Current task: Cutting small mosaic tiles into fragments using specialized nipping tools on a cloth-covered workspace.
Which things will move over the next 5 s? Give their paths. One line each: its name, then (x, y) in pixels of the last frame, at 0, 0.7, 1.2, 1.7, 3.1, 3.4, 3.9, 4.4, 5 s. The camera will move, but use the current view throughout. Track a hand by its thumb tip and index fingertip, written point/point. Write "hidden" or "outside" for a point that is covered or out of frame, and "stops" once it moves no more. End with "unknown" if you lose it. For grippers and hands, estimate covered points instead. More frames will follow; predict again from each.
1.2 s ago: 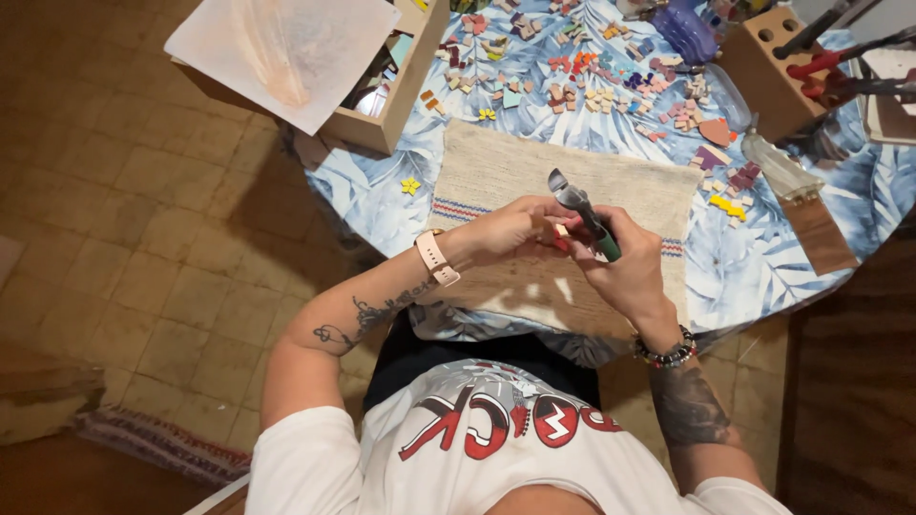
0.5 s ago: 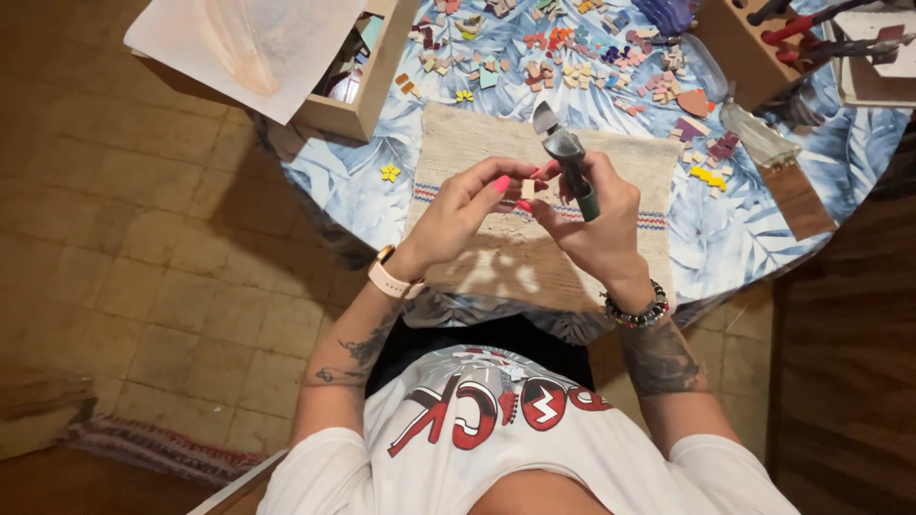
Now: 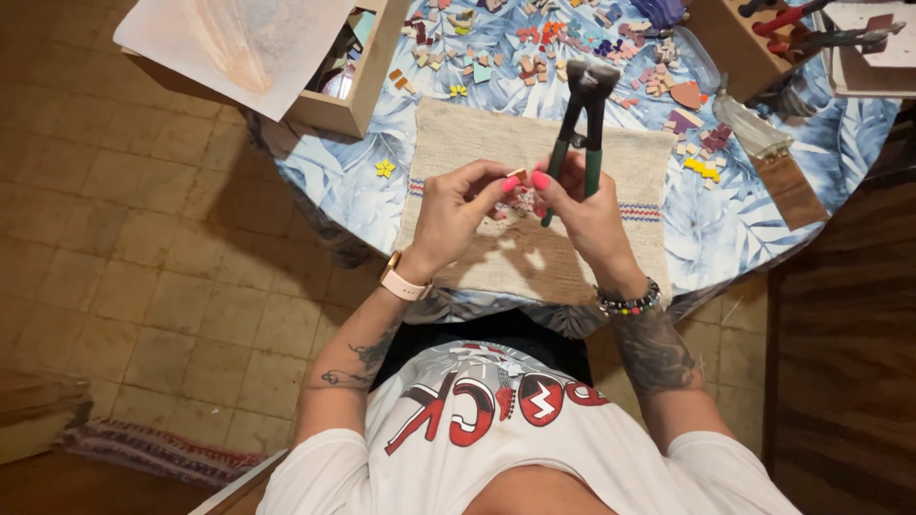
green-handled tile nippers: (581, 126) (587, 203) (621, 200) (597, 183) (601, 199) (597, 204) (613, 190) (609, 196) (603, 191)
small orange-brown mosaic tile: (517, 175) (499, 196) (522, 204) (557, 197) (511, 163) (493, 131) (458, 89) (459, 97) (501, 147)
left hand: (510, 183)/(518, 171) (499, 201)/(501, 190) (528, 209)/(530, 205) (565, 206)/(562, 194) (515, 171)/(512, 169) (496, 140)/(499, 125) (451, 98)/(458, 64) (449, 105)/(441, 60) (490, 149)/(492, 133)
right hand: (535, 177)/(540, 168) (578, 228)/(582, 211) (604, 221)/(594, 222) (602, 207)/(600, 214) (587, 235)/(592, 235) (582, 237)/(591, 234) (591, 232)/(592, 236) (590, 238)/(592, 237) (598, 231)/(597, 211)

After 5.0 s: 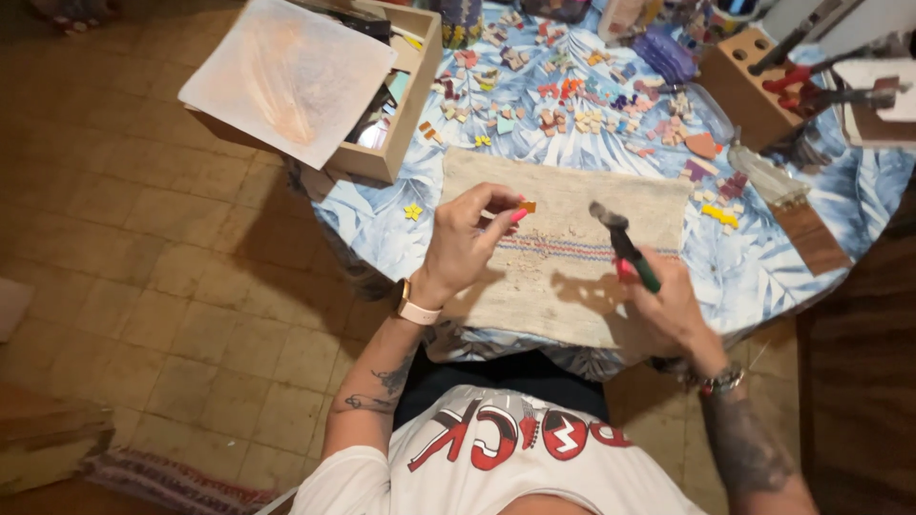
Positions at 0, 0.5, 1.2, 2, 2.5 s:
green-handled tile nippers: (624, 243) (595, 225) (593, 238) (588, 241) (594, 218)
small orange-brown mosaic tile: (528, 207) (541, 229) (542, 235) (538, 233) hidden
left hand: (518, 209)/(520, 194) (531, 230)/(533, 220) (536, 236)/(537, 229) (533, 236)/(532, 226) (542, 205)/(533, 227)
right hand: (620, 281)/(619, 261) (626, 254)/(623, 227) (619, 258)/(622, 249) (622, 264)/(625, 256) (623, 236)/(630, 243)

